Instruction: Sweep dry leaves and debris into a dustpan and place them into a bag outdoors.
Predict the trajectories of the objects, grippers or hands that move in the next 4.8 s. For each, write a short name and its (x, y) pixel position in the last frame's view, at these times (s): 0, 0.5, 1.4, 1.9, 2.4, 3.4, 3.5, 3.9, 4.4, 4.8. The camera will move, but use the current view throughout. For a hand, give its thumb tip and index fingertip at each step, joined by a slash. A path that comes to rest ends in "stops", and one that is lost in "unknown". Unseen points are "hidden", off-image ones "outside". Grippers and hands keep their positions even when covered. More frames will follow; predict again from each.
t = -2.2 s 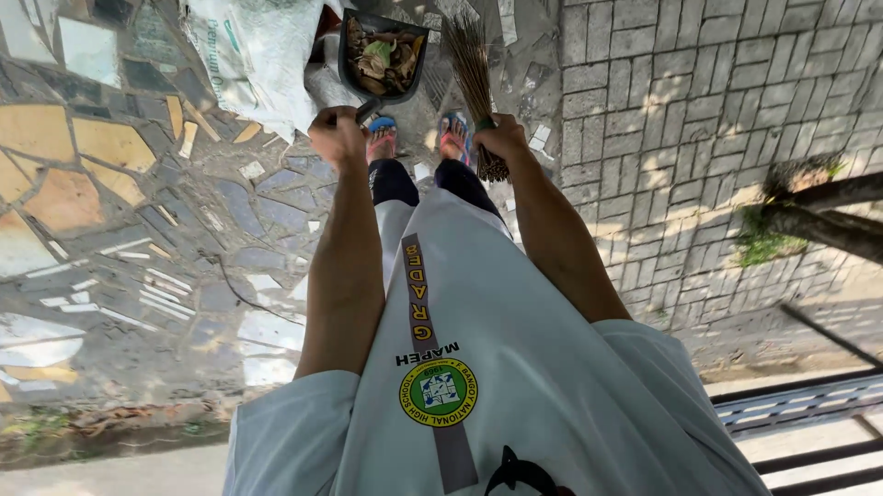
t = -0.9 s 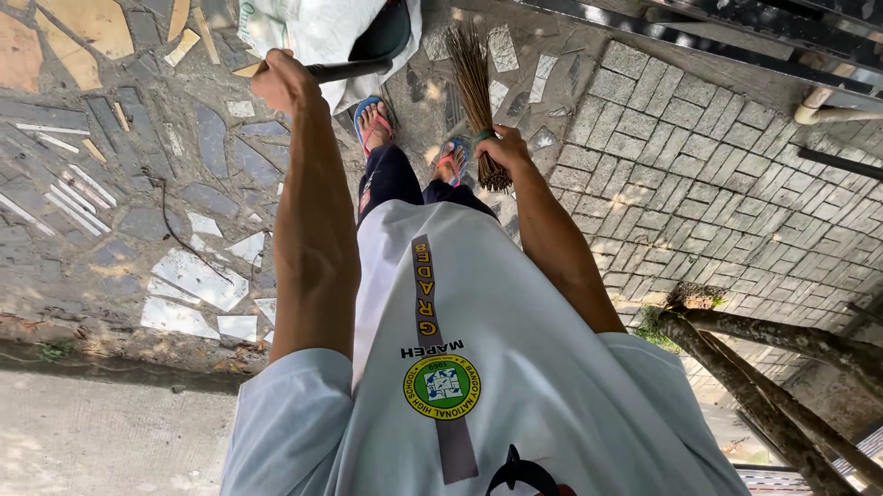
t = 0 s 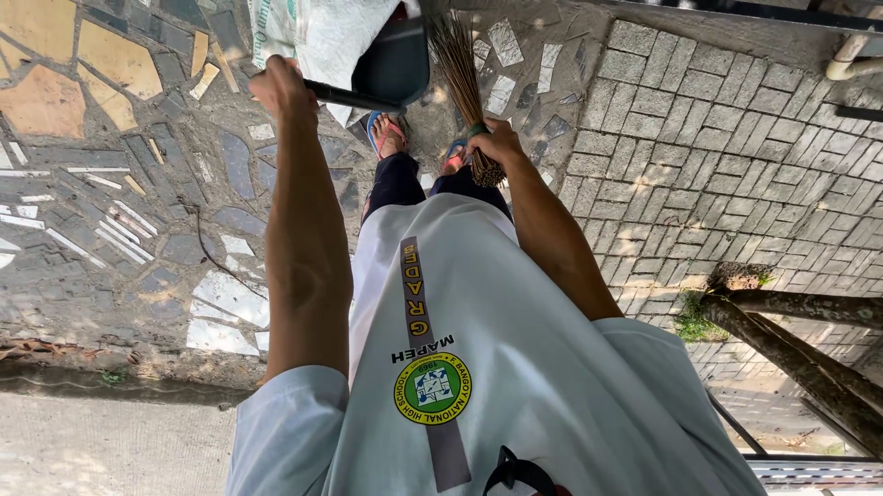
dark gray dustpan: (392, 63) (401, 123) (92, 190) outside outside outside outside outside outside outside
stick broom: (465, 96) (485, 144) (243, 123) outside outside outside outside outside outside outside
left hand: (282, 67)/(295, 69) (359, 138)/(361, 142) (117, 209)/(135, 212) outside outside outside outside outside outside outside
right hand: (470, 152)/(484, 121) (480, 183)/(490, 170) (306, 166)/(301, 159) (265, 36)/(279, 33) (236, 8)/(268, 11) outside/(201, 6) (163, 1)/(204, 15) outside/(233, 7) outside outside

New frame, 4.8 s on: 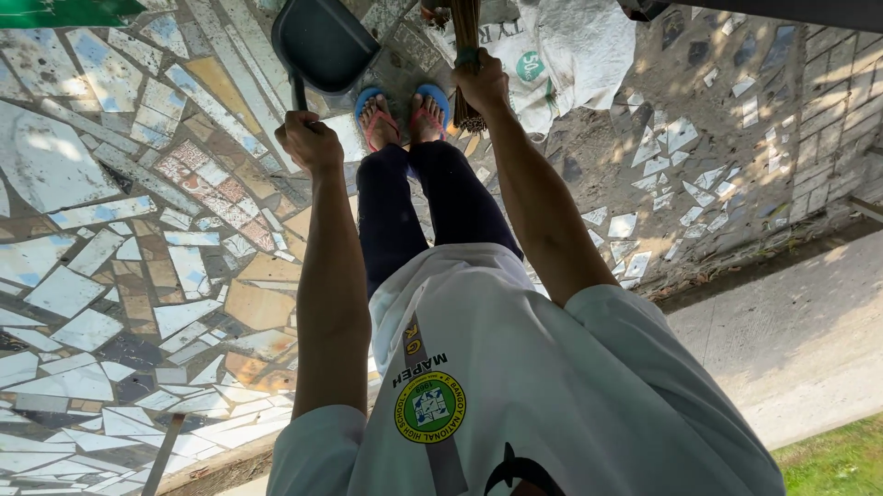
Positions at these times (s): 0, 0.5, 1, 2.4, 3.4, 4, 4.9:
dark gray dustpan: (323, 44) (323, 48) (330, 59) (289, 102) (298, 106) (275, 131) (233, 142)
stick broom: (466, 41) (464, 59) (443, 93) (395, 93) (404, 134) (381, 144) (339, 127)
left hand: (312, 129)/(311, 119) (327, 128)/(327, 120) (310, 141)/(315, 136) (267, 168)/(270, 163) (269, 182)/(275, 176) (260, 200)/(263, 195) (242, 226)/(242, 218)
right hand: (454, 81)/(479, 55) (487, 120)/(486, 85) (470, 155)/(473, 125) (386, 126)/(404, 95) (424, 186)/(419, 163) (418, 197)/(416, 163) (395, 179)/(392, 148)

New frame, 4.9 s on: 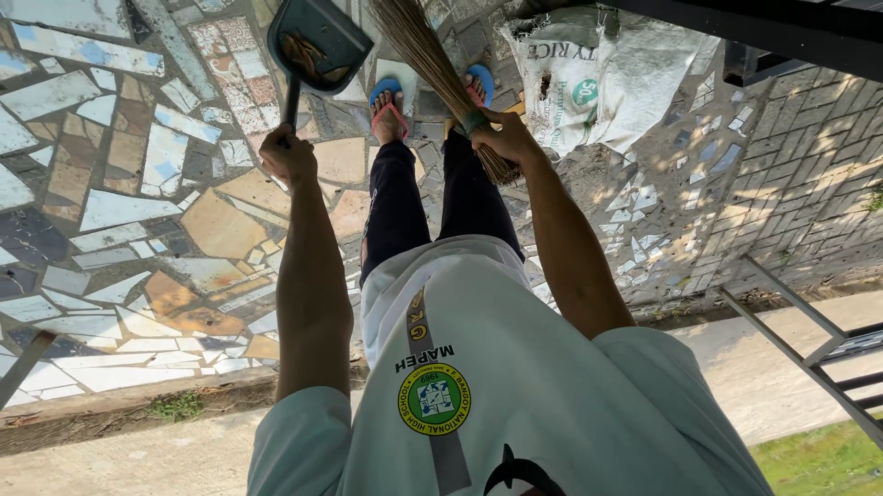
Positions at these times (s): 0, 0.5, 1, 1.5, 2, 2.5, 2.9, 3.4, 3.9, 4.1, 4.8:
dark gray dustpan: (317, 45) (403, 48) (529, 138) (601, 230) (693, 227) (777, 145) (801, 62) (792, 28) (814, 24) (859, 31) outside
stick broom: (439, 77) (495, 120) (531, 225) (572, 302) (629, 281) (736, 209) (835, 109) (833, 44) (872, 71) (857, 112) outside
left hand: (288, 135)/(289, 127) (336, 108)/(342, 101) (473, 127)/(476, 123) (597, 201)/(601, 200) (683, 201)/(683, 198) (749, 135)/(747, 132) (753, 95)/(751, 94) (751, 92)/(751, 88) (763, 81)/(763, 74) (810, 64)/(811, 56) outside
right hand: (475, 145)/(473, 117) (489, 185)/(491, 179) (510, 253)/(510, 256) (565, 321)/(558, 317) (604, 296)/(600, 294) (699, 239)/(704, 235) (801, 155)/(805, 141) (818, 74)/(822, 58) (863, 129)/(862, 110) (833, 151)/(825, 148) outside/(880, 200)

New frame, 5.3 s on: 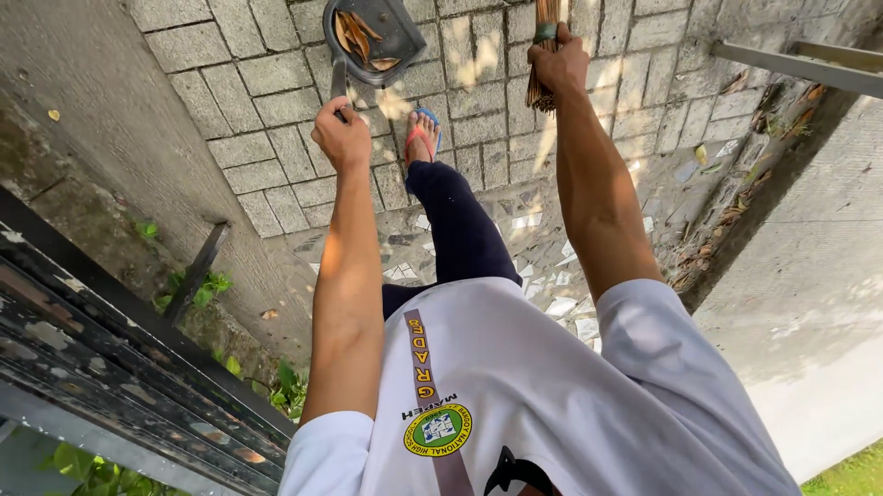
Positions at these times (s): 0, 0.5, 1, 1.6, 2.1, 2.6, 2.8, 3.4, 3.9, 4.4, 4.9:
dark gray dustpan: (371, 36) (372, 28) (370, 31) outside outside outside outside outside outside outside outside
stick broom: (546, 28) (541, 69) (486, 103) outside outside (525, 10) (528, 21) outside outside outside outside
left hand: (345, 111)/(345, 102) (353, 89)/(358, 86) (338, 96)/(338, 87) (344, 11)/outside outside outside outside outside outside outside outside
right hand: (535, 58)/(564, 31) (556, 115)/(564, 75) (507, 167)/(513, 137) (551, 19)/(581, 8) (610, 63)/(618, 36) (557, 78)/(557, 56) (549, 113)/(549, 81) outside outside outside outside

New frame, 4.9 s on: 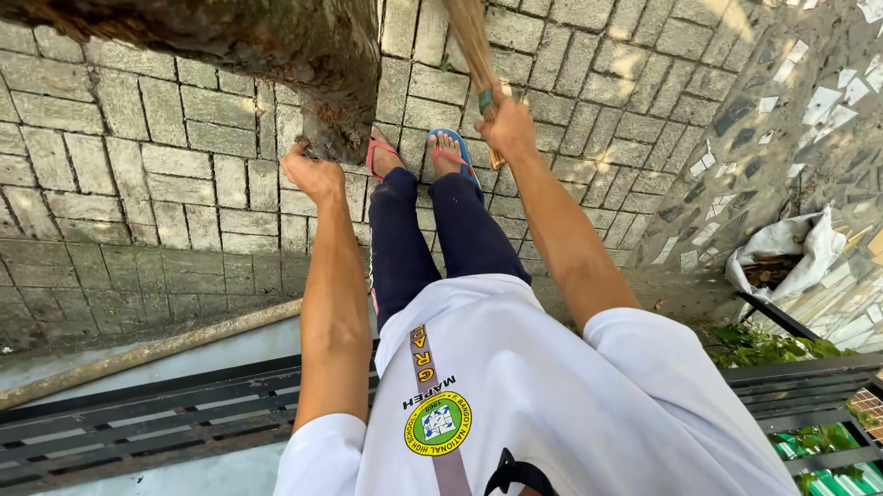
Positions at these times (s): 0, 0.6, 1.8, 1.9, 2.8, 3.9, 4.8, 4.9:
dark gray dustpan: (325, 77) (302, 67) (105, 99) (107, 103) (119, 134) (111, 74) outside outside
stick broom: (477, 62) (468, 45) (303, 100) (308, 91) (241, 104) (308, 71) (279, 19) outside
left hand: (321, 146)/(302, 145) (326, 131)/(301, 135) (102, 190)/(110, 182) (107, 187)/(111, 180) (142, 217)/(140, 207) (131, 161)/(129, 152) outside outside
right hand: (475, 133)/(492, 84) (467, 122)/(479, 85) (306, 164)/(328, 116) (301, 142)/(333, 101) (262, 151)/(284, 112) (313, 136)/(336, 107) (291, 99)/(322, 64) (284, 70)/(319, 41)

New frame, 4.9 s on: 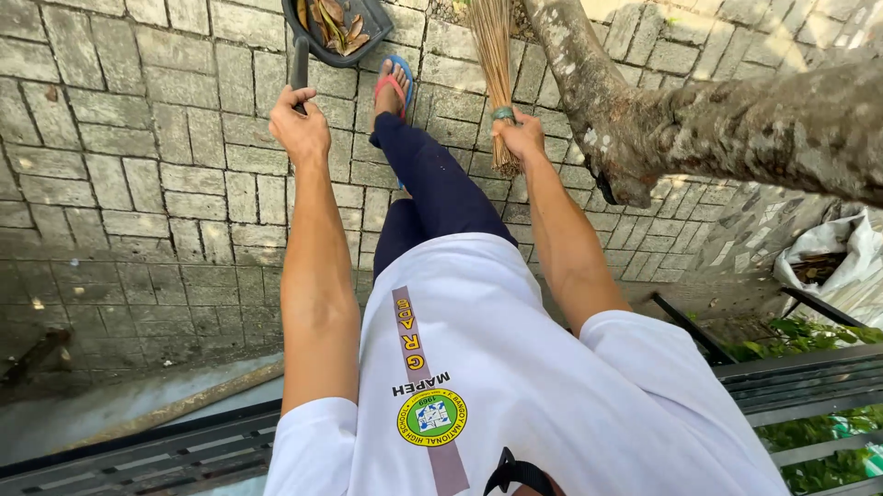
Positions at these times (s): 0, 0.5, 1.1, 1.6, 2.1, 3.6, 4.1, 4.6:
dark gray dustpan: (335, 25) outside outside outside outside outside outside outside
stick broom: (495, 76) (463, 63) (412, 45) (406, 14) (413, 29) outside (368, 1) (418, 35)
left hand: (305, 103)/(309, 90) outside outside outside outside outside outside outside
right hand: (494, 131)/(511, 106) (463, 132)/(482, 107) (379, 92)/(416, 81) (383, 57)/(415, 54) (390, 74)/(422, 71) (375, 4)/outside (347, 74)/(377, 61) (396, 72)/(425, 74)

